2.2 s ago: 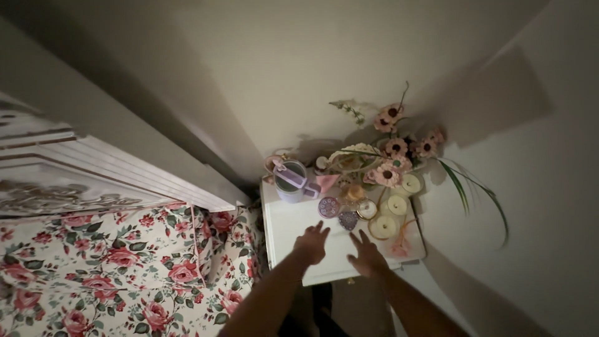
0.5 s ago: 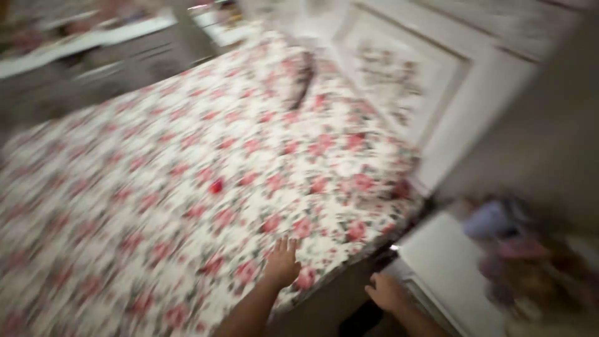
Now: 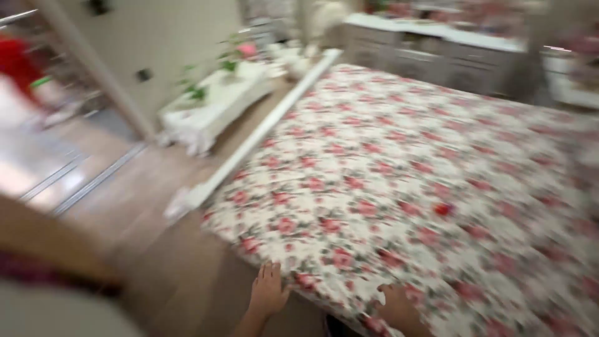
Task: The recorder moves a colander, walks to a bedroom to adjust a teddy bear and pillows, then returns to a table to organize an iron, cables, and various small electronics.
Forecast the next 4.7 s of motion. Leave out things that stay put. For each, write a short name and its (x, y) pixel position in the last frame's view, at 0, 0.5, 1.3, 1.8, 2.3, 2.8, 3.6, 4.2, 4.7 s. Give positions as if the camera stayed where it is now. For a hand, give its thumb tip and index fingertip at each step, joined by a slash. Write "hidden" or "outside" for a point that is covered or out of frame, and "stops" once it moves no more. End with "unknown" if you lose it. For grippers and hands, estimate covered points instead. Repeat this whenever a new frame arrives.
left hand: (290, 287)/(276, 263) (182, 251)/(156, 248) (60, 205)/(36, 200) (26, 155)/(8, 153) outside outside outside outside outside
right hand: (374, 302)/(379, 288) (253, 209)/(257, 197) (117, 171)/(119, 159) (73, 134)/(75, 121) (34, 107)/(36, 96) (6, 93)/(10, 85) outside outside outside

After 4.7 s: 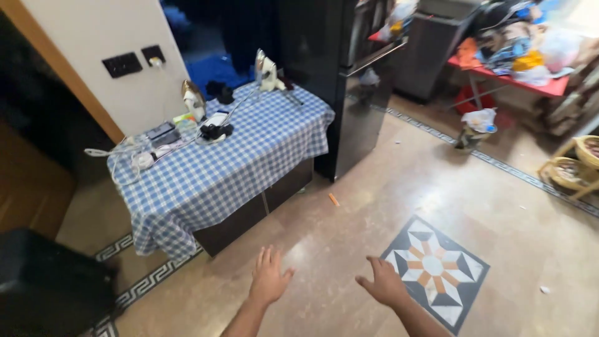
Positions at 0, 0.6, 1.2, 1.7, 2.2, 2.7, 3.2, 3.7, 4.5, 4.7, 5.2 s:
hand brush with maroon bristles: (288, 91) (288, 91) (287, 85) (288, 73) (289, 61) outside outside outside outside outside outside
left hand: (293, 270)/(278, 251) (276, 154)/(266, 144) (271, 107)/(265, 101) unknown
right hand: (358, 278)/(370, 257) (313, 158)/(318, 143) (293, 96)/(299, 91) unknown

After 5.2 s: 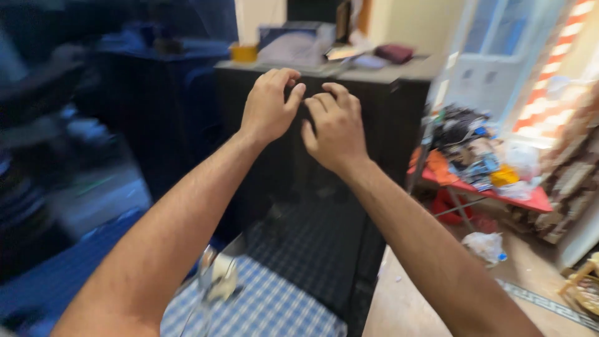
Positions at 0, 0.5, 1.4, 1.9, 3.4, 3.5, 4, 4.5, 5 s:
cream clothes iron with silver soleplate: (219, 275) (219, 275) (225, 274) (228, 268) stops
braided iron power cord: (201, 314) (201, 314) (202, 330) (208, 309) (210, 336) outside outside outside outside
left hand: (299, 89)/(294, 78) outside outside (187, 326)/(186, 325) (207, 321)/(212, 324) (209, 325)/(214, 329) outside outside outside
right hand: (305, 127)/(306, 102) (220, 304)/(227, 281) (230, 285)/(238, 255) (230, 274)/(238, 258) (231, 278)/(244, 259) (232, 282)/(243, 259) outside outside outside

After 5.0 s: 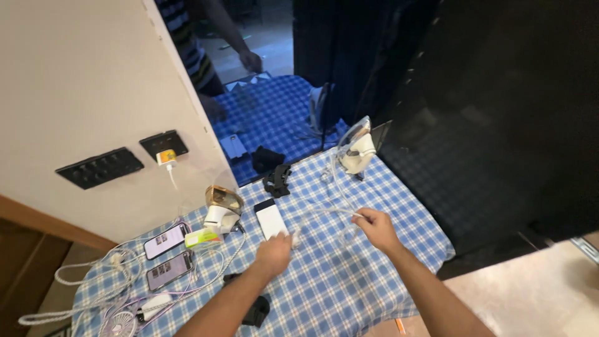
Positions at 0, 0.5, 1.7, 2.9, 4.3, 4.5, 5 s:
braided iron power cord: (329, 213) (366, 212) (333, 199) (300, 192) (314, 220) (315, 207) (330, 234)
left hand: (287, 256)/(288, 241) (335, 229)/(328, 240) (321, 174)/(339, 183) (310, 190)/(310, 200) (323, 222)/(312, 236) (323, 210)/(312, 225) (336, 239)/(310, 256)
right hand: (355, 218)/(352, 220) (409, 197)/(411, 199) (346, 198)/(343, 200) (318, 222)/(319, 215) (321, 216)/(325, 208) (352, 174)/(380, 158) (359, 156)/(366, 149)

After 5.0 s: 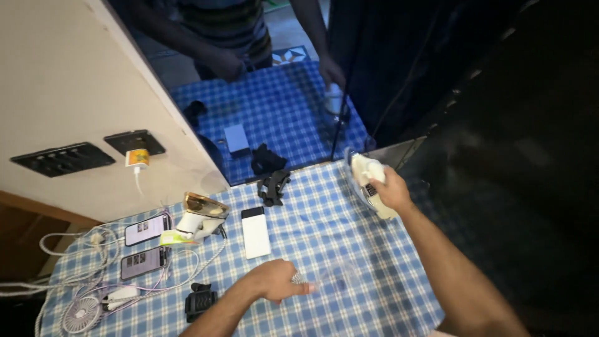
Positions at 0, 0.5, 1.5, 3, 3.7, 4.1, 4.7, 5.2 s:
cream clothes iron with silver soleplate: (371, 184) (348, 220) (345, 218) stops
braided iron power cord: (307, 279) (301, 317) (207, 226) (311, 297) (319, 270) (317, 252) (327, 218) (336, 215)
left hand: (312, 289)/(279, 299) (315, 307)/(288, 330) (176, 213)/(195, 230) (312, 274)/(308, 300) (314, 239)/(321, 253) (309, 230)/(310, 239) (330, 211)/(325, 195) (342, 204)/(338, 203)
right hand: (371, 180)/(381, 172) (346, 205)/(351, 206) (283, 310)/(293, 317) (325, 272)/(316, 264) (336, 259)/(320, 260) (329, 248)/(328, 239) (344, 223)/(347, 226) (346, 224)/(354, 212)

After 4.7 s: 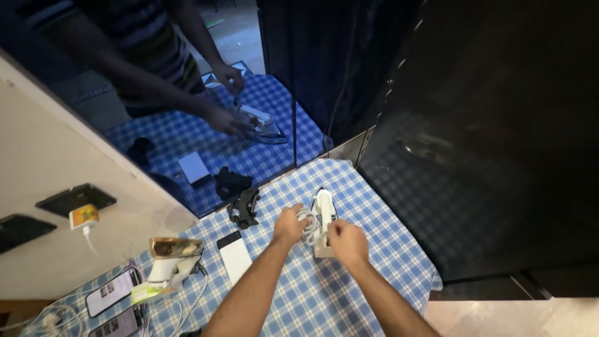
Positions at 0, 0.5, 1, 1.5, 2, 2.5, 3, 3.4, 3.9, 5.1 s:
cream clothes iron with silver soleplate: (324, 219) (326, 219) (326, 220) (330, 221) (327, 220) (325, 171) (333, 174) (339, 179) (331, 183) (325, 166)
braided iron power cord: (309, 227) (317, 220) (314, 223) (323, 223) (319, 219) (320, 188) (326, 191) (333, 199) (327, 197) (320, 181)
left hand: (311, 219)/(302, 204) (320, 208)/(316, 208) (311, 216)/(305, 213) (322, 210)/(321, 205) (314, 214)/(316, 210) (321, 196)/(315, 179) (328, 203)/(314, 177) (332, 206)/(321, 186) (334, 204)/(326, 188) (255, 211)/(242, 190)
right hand: (327, 227)/(330, 229) (328, 227)/(333, 214) (330, 226)/(341, 215) (329, 224)/(349, 213) (322, 212)/(335, 206) (327, 191)/(335, 174) (336, 195)/(345, 180) (331, 193)/(359, 173) (328, 184)/(340, 171) (336, 199)/(361, 184)

